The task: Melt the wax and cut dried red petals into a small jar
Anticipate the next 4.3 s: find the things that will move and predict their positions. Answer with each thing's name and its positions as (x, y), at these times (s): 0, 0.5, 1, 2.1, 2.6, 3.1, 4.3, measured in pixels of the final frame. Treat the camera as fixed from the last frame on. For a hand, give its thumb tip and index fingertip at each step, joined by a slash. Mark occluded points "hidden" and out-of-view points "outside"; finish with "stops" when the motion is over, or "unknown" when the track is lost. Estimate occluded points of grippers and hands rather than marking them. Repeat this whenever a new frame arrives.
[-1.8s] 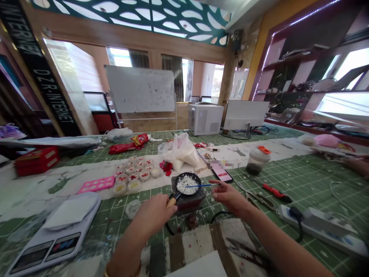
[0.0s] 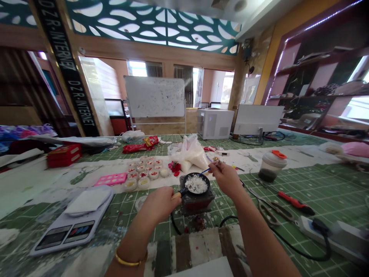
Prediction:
thin blue stirring stick: (204, 172) (199, 175) (200, 173) (211, 180) (200, 186) (205, 181) (201, 175)
right hand: (211, 165)/(209, 170) (204, 169)/(203, 174) (204, 168)/(203, 173) (215, 170)/(216, 176) (207, 176)/(207, 185) (210, 173)/(210, 180) (206, 172)/(203, 174)

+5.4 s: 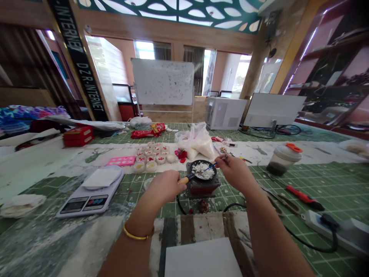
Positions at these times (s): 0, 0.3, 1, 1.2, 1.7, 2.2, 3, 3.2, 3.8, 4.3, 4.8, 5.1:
thin blue stirring stick: (209, 168) (211, 165) (213, 166) (216, 171) (206, 171) (210, 168) (203, 169) (217, 170) (209, 167) (215, 163) (208, 163) (208, 161)
right hand: (219, 160)/(217, 164) (217, 160)/(215, 165) (221, 160)/(219, 166) (220, 163)/(219, 170) (215, 164)/(214, 171) (216, 161)/(214, 165) (212, 165)/(210, 170) (221, 162)/(220, 169) (216, 163)/(215, 167) (222, 159)/(219, 162) (216, 160)/(213, 162) (215, 159)/(212, 160)

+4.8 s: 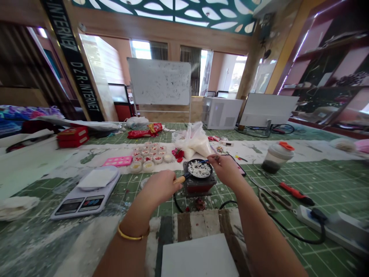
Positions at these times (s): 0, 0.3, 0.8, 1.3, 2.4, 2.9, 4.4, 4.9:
right hand: (211, 159)/(209, 161) (211, 158)/(208, 159) (207, 161)/(204, 165) (213, 159)/(211, 165) (204, 166)/(202, 171) (209, 165)/(206, 170) (216, 157)/(213, 161) (213, 156)/(210, 160)

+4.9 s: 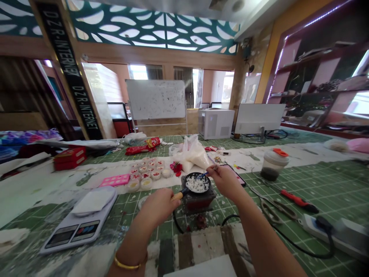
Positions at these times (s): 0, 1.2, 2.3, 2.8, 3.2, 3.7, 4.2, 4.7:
thin blue stirring stick: (201, 175) (204, 172) (213, 176) (204, 183) (193, 184) (196, 181) (205, 182) (204, 181)
left hand: (179, 200)/(172, 207) (178, 199)/(171, 207) (179, 195)/(171, 208) (180, 195)/(172, 207) (179, 198)/(172, 208) (181, 196)/(171, 208) (181, 195)/(169, 207) (176, 191)/(167, 203)
right hand: (209, 169)/(206, 173) (211, 167)/(210, 171) (218, 166)/(217, 172) (208, 176)/(210, 183) (199, 172)/(200, 179) (200, 175)/(200, 181) (211, 170)/(212, 179) (212, 169)/(211, 176)

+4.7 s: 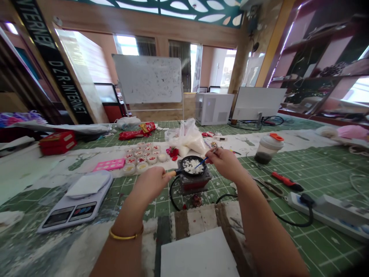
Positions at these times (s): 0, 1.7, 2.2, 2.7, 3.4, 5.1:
small clear jar of wax: (163, 157) (162, 159) (162, 158) (146, 169) (163, 205) (165, 203)
metal thread snips: (244, 226) (244, 226) (244, 226) (244, 226) (244, 226) (241, 208)
left hand: (173, 174)/(164, 185) (163, 155)/(162, 151) (165, 154)/(164, 150) (148, 175)/(142, 166) (165, 212)/(161, 195) (167, 233)/(160, 226)

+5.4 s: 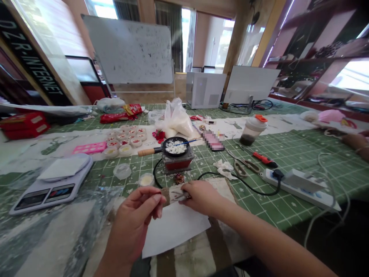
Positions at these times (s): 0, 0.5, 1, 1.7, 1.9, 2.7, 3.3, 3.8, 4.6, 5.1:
metal thread snips: (183, 197) (179, 197) (176, 200) (176, 199) (172, 226) (169, 226) (180, 191) (178, 188) (174, 204) (173, 205)
white paper sheet: (175, 226) (175, 226) (175, 213) (173, 211) (164, 208) (163, 209) (175, 210) (166, 192) stops
dried red petal: (161, 199) (158, 193) (157, 194) (159, 197) (133, 191) (134, 193) (153, 196) (159, 198) (167, 201) (165, 202)
left hand: (163, 195)/(160, 192) (157, 192)/(157, 191) (160, 193)/(157, 192) (159, 198)/(159, 194) (134, 193)/(132, 190) (134, 196)/(131, 190) (152, 197)/(150, 194) (159, 198)/(160, 196) (165, 203)/(164, 200) (165, 201)/(162, 200)
right hand: (183, 201)/(183, 194) (183, 198)/(184, 197) (177, 193)/(177, 194) (177, 191)/(171, 189) (175, 222)/(166, 213) (176, 224)/(164, 218) (189, 192)/(186, 191) (178, 194)/(174, 185) (172, 209)/(181, 210) (173, 209)/(182, 211)

